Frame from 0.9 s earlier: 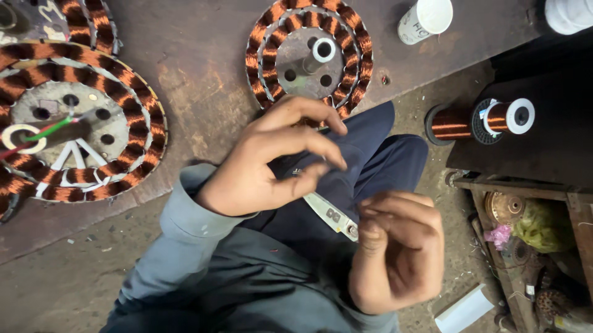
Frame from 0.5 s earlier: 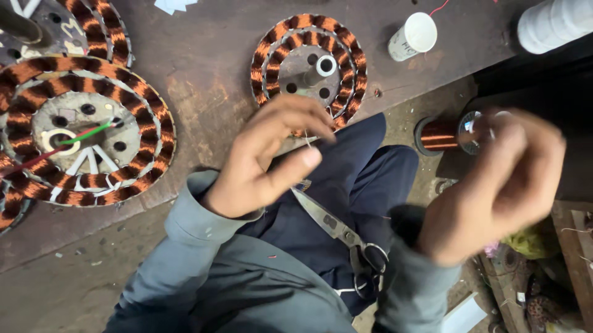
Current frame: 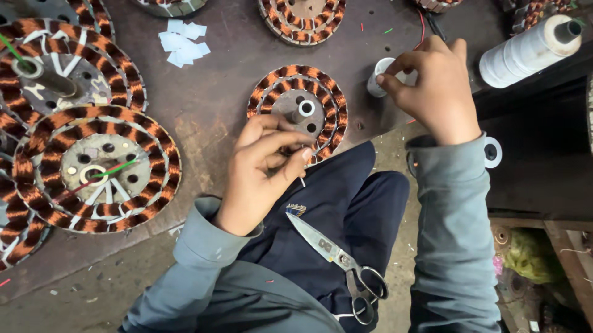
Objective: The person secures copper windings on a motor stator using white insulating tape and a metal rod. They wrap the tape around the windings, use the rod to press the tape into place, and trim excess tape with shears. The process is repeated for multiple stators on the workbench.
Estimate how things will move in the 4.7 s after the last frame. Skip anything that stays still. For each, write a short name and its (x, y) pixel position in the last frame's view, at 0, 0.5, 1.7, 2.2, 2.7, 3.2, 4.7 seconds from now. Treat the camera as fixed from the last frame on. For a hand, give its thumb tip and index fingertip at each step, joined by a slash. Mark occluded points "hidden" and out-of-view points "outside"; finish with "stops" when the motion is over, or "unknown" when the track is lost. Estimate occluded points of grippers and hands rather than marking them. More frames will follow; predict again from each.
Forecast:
short white insulating sleeve: hidden hidden (398, 213) (403, 225) (391, 231) (386, 226) (338, 202)
left hand: (306, 155)/(309, 140) (308, 157)/(310, 147) (311, 185)/(312, 174) (315, 201)/(315, 188) (318, 207)/(320, 190) (320, 208)/(322, 190) (326, 208)/(332, 186)
right hand: (387, 80)/(395, 73) (394, 81)/(397, 74) (433, 204)/(421, 213) (438, 222)/(419, 232) (423, 230)/(412, 238) (416, 223)/(406, 232) (351, 209)/(361, 215)

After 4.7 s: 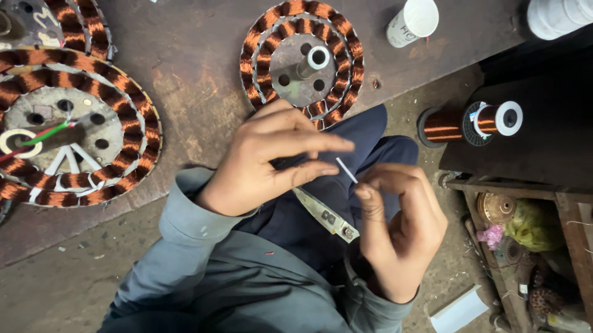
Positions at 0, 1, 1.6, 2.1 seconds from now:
short white insulating sleeve: (347, 170) (329, 122) (326, 132) (327, 134)
left hand: (332, 177)/(340, 151) (317, 134)/(322, 89) (329, 119)/(330, 96) (329, 124)/(328, 108)
right hand: (362, 180)/(373, 187) (421, 181)/(416, 180) (421, 13)/(432, 2) (426, 5)/outside

